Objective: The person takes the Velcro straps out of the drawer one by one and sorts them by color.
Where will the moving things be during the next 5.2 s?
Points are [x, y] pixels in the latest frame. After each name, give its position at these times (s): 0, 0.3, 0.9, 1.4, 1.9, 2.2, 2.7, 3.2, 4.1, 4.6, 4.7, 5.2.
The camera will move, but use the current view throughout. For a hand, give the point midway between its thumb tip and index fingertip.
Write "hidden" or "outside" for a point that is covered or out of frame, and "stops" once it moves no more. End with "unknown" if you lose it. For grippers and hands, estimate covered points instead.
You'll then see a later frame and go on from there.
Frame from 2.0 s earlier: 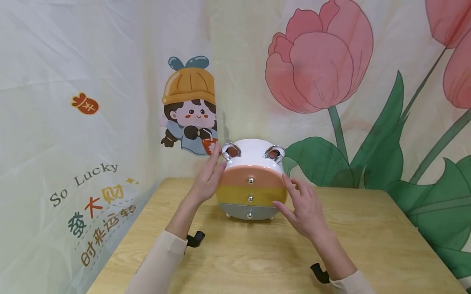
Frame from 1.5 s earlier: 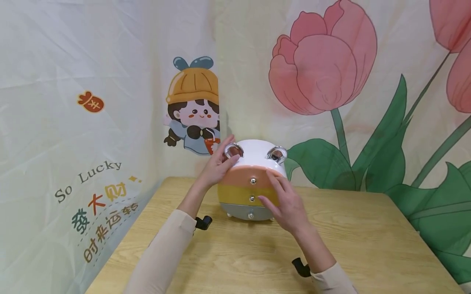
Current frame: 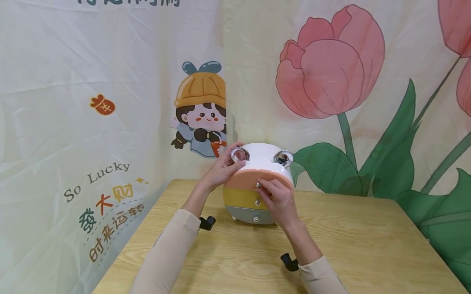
pink top drawer: [256, 180] [256, 181] [256, 182] [257, 185] [256, 189] [256, 191] [256, 193] stops
right hand: [244, 185] [243, 185] [244, 186] [243, 193] [244, 202] [244, 207] [243, 215] [240, 213] [253, 187] [250, 193] [250, 194] [252, 191]

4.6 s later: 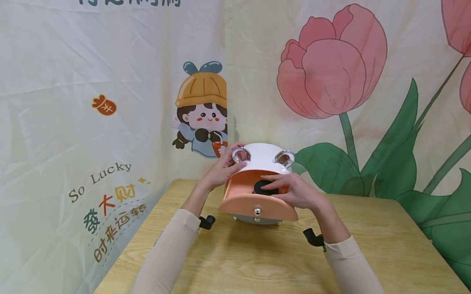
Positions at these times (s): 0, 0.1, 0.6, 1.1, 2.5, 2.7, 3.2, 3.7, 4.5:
black Velcro strap roll: [265, 188] [265, 188] [266, 188] [272, 183] [316, 185] [319, 190] [327, 201] [332, 205] [334, 210]
right hand: [251, 194] [251, 195] [253, 191] [260, 186] [297, 184] [300, 188] [307, 199] [313, 203] [316, 207]

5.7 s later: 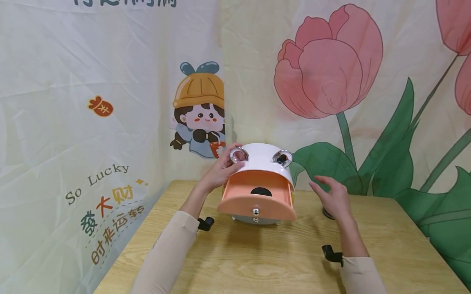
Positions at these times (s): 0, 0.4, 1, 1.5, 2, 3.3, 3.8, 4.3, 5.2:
black Velcro strap roll: [261, 192] [261, 192] [261, 192] [261, 192] [260, 192] [261, 191] [269, 186] [283, 178] [309, 178]
right hand: [299, 179] [289, 178] [271, 184] [258, 188] [250, 196] [249, 198] [257, 190] [272, 183] [297, 181]

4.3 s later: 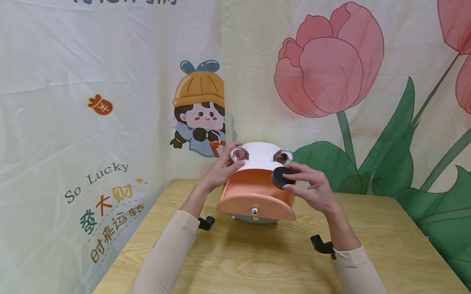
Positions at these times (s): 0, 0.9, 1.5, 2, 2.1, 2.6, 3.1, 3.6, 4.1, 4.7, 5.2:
black Velcro strap roll: [283, 177] [309, 177] [314, 185] [314, 195] [314, 196] [314, 203] [312, 206] stops
right hand: [272, 182] [298, 180] [299, 185] [298, 196] [298, 198] [298, 203] [297, 208] [296, 208] [296, 206] [291, 190] [282, 183]

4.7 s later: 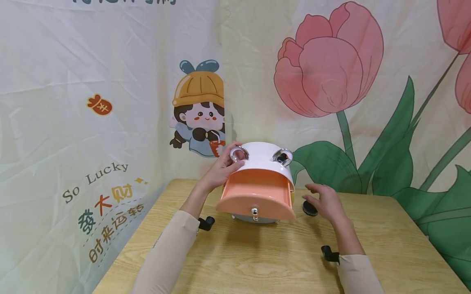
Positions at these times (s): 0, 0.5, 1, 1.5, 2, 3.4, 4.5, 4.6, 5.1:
pink top drawer: [256, 196] [256, 196] [256, 196] [256, 196] [256, 196] [255, 193] [256, 183] stops
right hand: [291, 190] [282, 183] [275, 185] [263, 191] [255, 201] [239, 209] [243, 191] [244, 190] [244, 185]

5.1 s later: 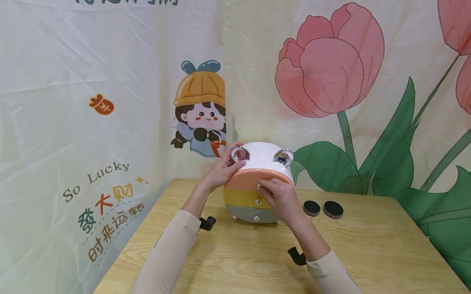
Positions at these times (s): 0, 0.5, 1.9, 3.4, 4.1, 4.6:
yellow middle drawer: [250, 199] [250, 199] [254, 199] [255, 202] [257, 203] [258, 207]
right hand: [245, 185] [245, 184] [243, 203] [242, 207] [242, 213] [243, 222]

